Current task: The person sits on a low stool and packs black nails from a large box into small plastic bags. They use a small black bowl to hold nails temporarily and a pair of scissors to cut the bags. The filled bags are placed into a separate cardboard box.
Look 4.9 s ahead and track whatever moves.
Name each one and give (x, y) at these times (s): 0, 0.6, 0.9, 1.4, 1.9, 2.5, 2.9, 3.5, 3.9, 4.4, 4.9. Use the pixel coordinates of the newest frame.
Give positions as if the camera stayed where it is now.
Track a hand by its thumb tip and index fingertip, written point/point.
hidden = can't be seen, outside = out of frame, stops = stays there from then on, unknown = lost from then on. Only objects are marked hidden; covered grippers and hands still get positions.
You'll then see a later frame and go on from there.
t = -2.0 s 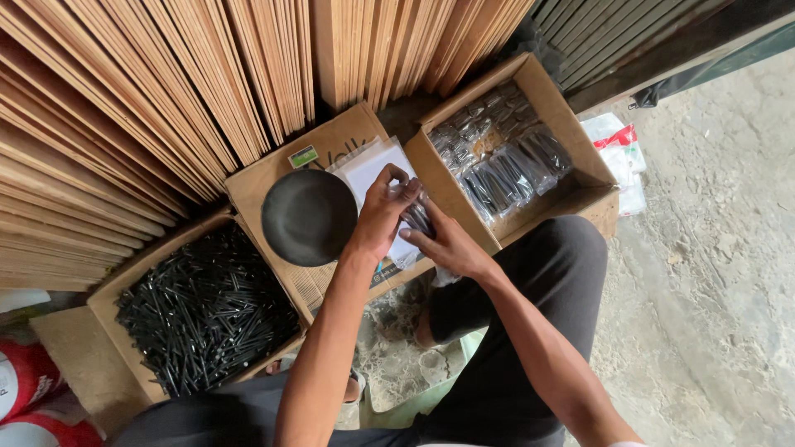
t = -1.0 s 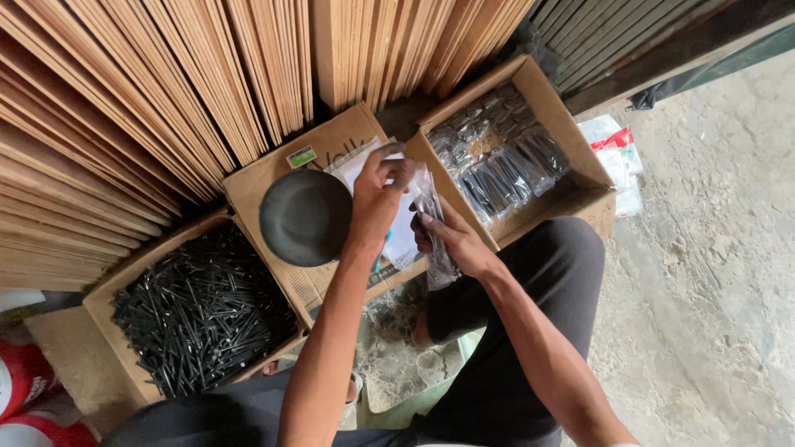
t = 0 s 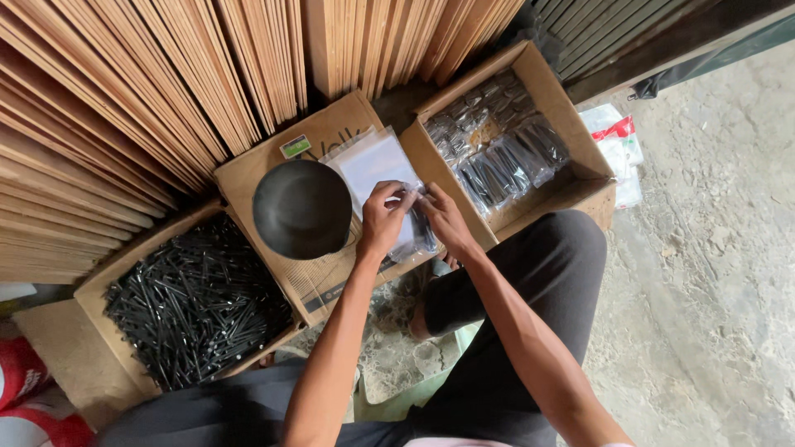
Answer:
small clear plastic bag of black nails: (419, 225) (419, 224) (417, 223) (413, 225) (415, 225) (422, 225) (424, 224) (423, 228) (417, 229) (363, 272) (321, 301)
left hand: (414, 193)/(409, 187) (414, 187)/(413, 184) (410, 185)/(411, 184) (406, 187)/(412, 183) (411, 186)/(411, 184) (414, 190)/(415, 188) (420, 192)/(421, 188) (417, 200)/(419, 193) (413, 206)/(407, 195) (361, 247)/(355, 241) (311, 288)/(304, 281)
right hand: (413, 197)/(410, 197) (419, 191)/(425, 183) (419, 194)/(425, 186) (423, 200)/(416, 196) (416, 201)/(418, 191) (420, 198)/(421, 192) (420, 197)/(424, 192) (420, 203)/(421, 197) (419, 208)/(418, 198) (368, 247)/(361, 238) (315, 289)/(314, 280)

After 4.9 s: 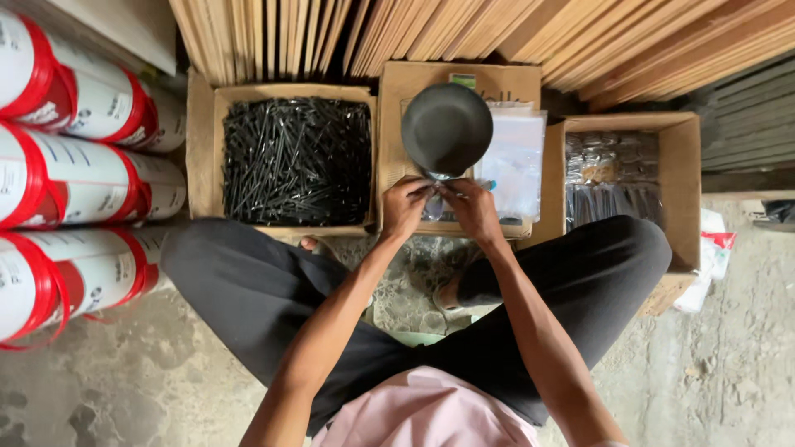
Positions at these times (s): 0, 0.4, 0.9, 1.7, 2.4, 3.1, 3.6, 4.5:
small blue and metal stapler: (488, 186) (488, 186) (488, 186) (469, 195) (454, 193) (444, 194) (454, 195) (452, 200)
left hand: (433, 188)/(433, 178) (429, 195)/(429, 183) (425, 194)/(428, 190) (428, 193)/(430, 186) (433, 196)/(435, 188) (437, 201)/(439, 196) stops
right hand: (441, 189)/(441, 183) (435, 188)/(438, 180) (435, 199)/(435, 188) (473, 194)/(469, 181) (456, 205)/(457, 187) (451, 212)/(450, 197) (441, 208)/(453, 197) (438, 207)/(447, 199)

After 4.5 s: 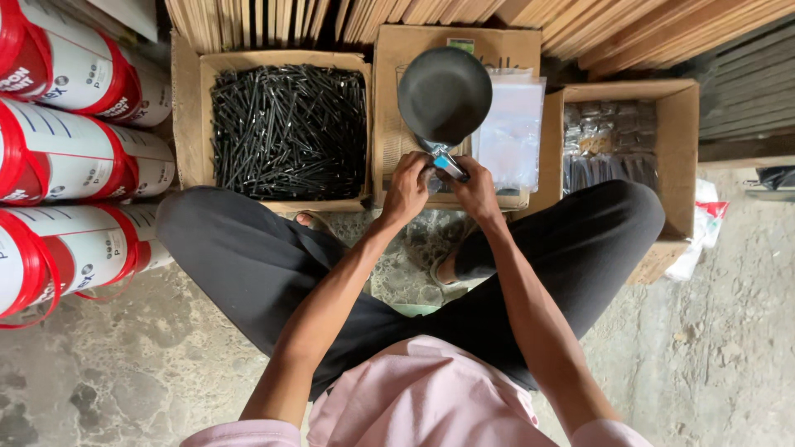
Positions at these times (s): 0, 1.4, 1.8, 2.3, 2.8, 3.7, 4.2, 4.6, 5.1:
small clear plastic bag of black nails: (434, 181) (440, 183) (442, 182) (445, 183) (437, 177) (487, 173) (504, 169) (594, 136) (625, 161)
small blue and metal stapler: (448, 166) (453, 175) (453, 174) (471, 168) (487, 163) stops
left hand: (434, 167)/(434, 164) (443, 174)/(446, 171) (439, 175)/(447, 163) (449, 186)/(451, 170) (449, 186)/(445, 166) (493, 185)/(496, 180) (508, 181)/(515, 178) (589, 130)/(603, 105) (608, 153)/(616, 146)
right hand: (435, 174)/(443, 166) (459, 190)/(462, 175) (457, 182)/(462, 179) (455, 183)/(458, 185) (482, 169)/(495, 173) (477, 179)/(477, 152) (498, 171)/(499, 146) (578, 137)/(581, 126) (608, 177)/(618, 171)

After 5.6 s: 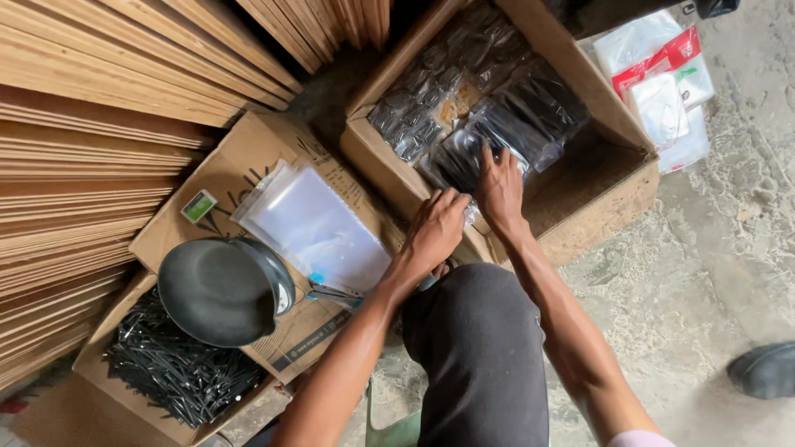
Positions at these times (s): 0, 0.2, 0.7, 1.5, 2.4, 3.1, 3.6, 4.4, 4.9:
small clear plastic bag of black nails: (489, 147) (486, 144) (467, 173) hidden hidden hidden hidden hidden hidden
black nail: hidden hidden hidden hidden (249, 373) (238, 289) stops
left hand: (460, 213)/(470, 200) (461, 216)/(471, 205) (421, 251)/(424, 228) (204, 336)/(205, 336) (246, 400)/(259, 396) (238, 396)/(254, 387) (233, 353)/(234, 346) (178, 316)/(196, 313) (187, 395)/(208, 387)
right hand: (487, 175)/(485, 143) (486, 174)/(483, 144) (462, 189)/(462, 173) (290, 406)/(301, 390) (228, 430)/(223, 410) (231, 374)/(238, 338) (251, 424)/(251, 403) (261, 410)/(260, 394) (240, 428)/(240, 413)

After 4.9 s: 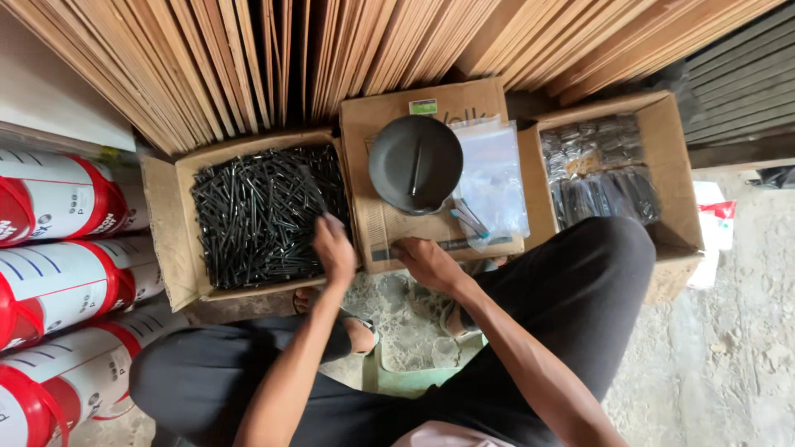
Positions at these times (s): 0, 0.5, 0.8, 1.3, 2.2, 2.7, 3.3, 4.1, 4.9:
black nail: (322, 206) (422, 195) (407, 162) stops
black nail: hidden hidden hidden hidden hidden (407, 223) (418, 178) stops
left hand: (328, 218)/(338, 226) (398, 245)/(399, 254) (343, 236)/(343, 241) (315, 206)/(311, 202) (329, 208)/(333, 197) (413, 264)/(414, 260) (324, 239)/(320, 225) (311, 174)/(310, 178) (347, 217)/(352, 218)
right hand: (397, 250)/(390, 244) (419, 224)/(421, 229) (423, 212)/(426, 196) (401, 242)/(395, 233) (400, 236)/(394, 234) (410, 238)/(405, 238) (427, 212)/(429, 193) (399, 229)/(393, 221) (406, 232)/(403, 229)

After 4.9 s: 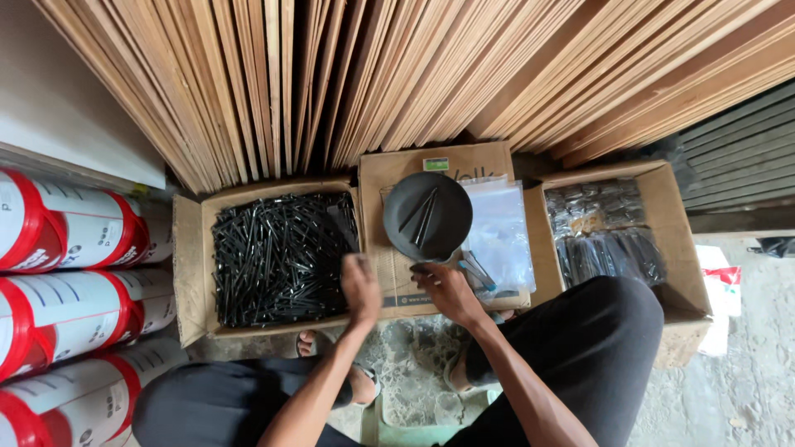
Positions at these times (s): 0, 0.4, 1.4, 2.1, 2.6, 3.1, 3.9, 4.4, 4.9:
black nail: (347, 242) (434, 239) (444, 234) stops
black nail: hidden hidden hidden hidden (343, 243) (429, 237) hidden hidden hidden
left hand: (359, 257)/(364, 259) (430, 281)/(433, 287) (339, 250)/(339, 249) (330, 208)/(330, 217) (357, 254)/(356, 259) (352, 267)/(347, 268) (284, 249)/(280, 245) (360, 279)/(356, 272) (401, 295)/(398, 289)
right hand: (416, 275)/(412, 272) (429, 267)/(429, 267) (434, 255)/(438, 249) (406, 273)/(402, 268) (382, 264)/(378, 259) (419, 253)/(424, 248) (420, 278)/(423, 268) (403, 311)/(402, 296) (420, 308)/(425, 299)

